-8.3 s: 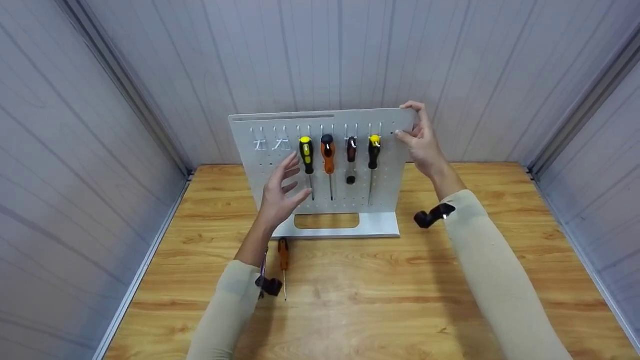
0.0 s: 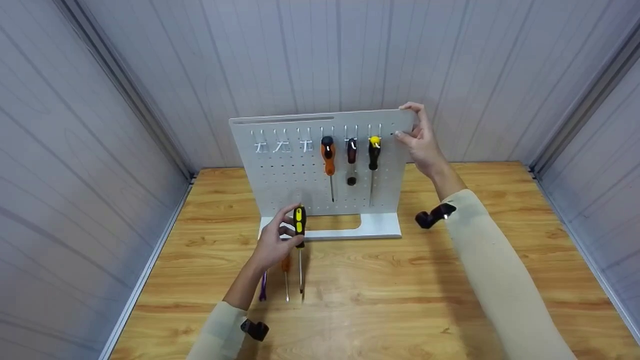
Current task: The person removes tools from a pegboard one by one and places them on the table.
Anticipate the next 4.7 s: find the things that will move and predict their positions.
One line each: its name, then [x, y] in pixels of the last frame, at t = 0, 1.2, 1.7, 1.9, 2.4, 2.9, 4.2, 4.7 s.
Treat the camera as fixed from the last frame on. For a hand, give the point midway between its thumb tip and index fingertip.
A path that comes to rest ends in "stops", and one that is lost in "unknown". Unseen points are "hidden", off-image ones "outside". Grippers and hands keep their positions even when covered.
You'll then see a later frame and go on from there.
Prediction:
black and yellow screwdriver: [301, 245] [304, 258] [308, 261] [308, 262] [310, 267] [311, 270] stops
left hand: [298, 219] [301, 234] [303, 237] [304, 238] [307, 243] [309, 246] stops

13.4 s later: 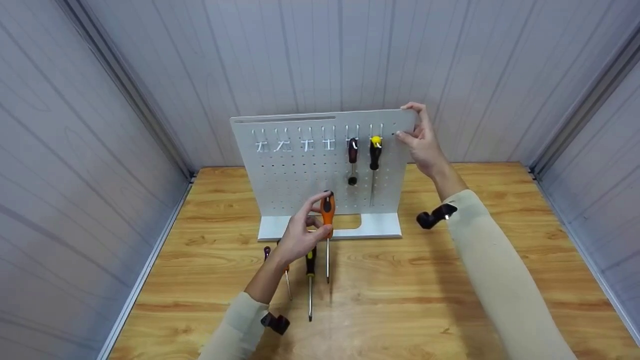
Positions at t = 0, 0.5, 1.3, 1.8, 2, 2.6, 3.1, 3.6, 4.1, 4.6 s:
large orange and black screwdriver: [328, 231] [332, 244] [337, 259] [338, 267] [338, 268] [339, 269] [341, 270] [341, 272] [346, 273] [346, 273]
left hand: [328, 208] [333, 223] [337, 237] [337, 245] [337, 247] [338, 248] stops

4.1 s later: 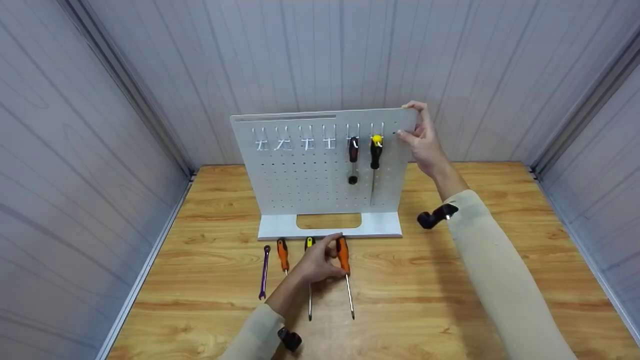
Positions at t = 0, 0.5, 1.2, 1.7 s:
left hand: [342, 251] [340, 251] [335, 234] [338, 205]

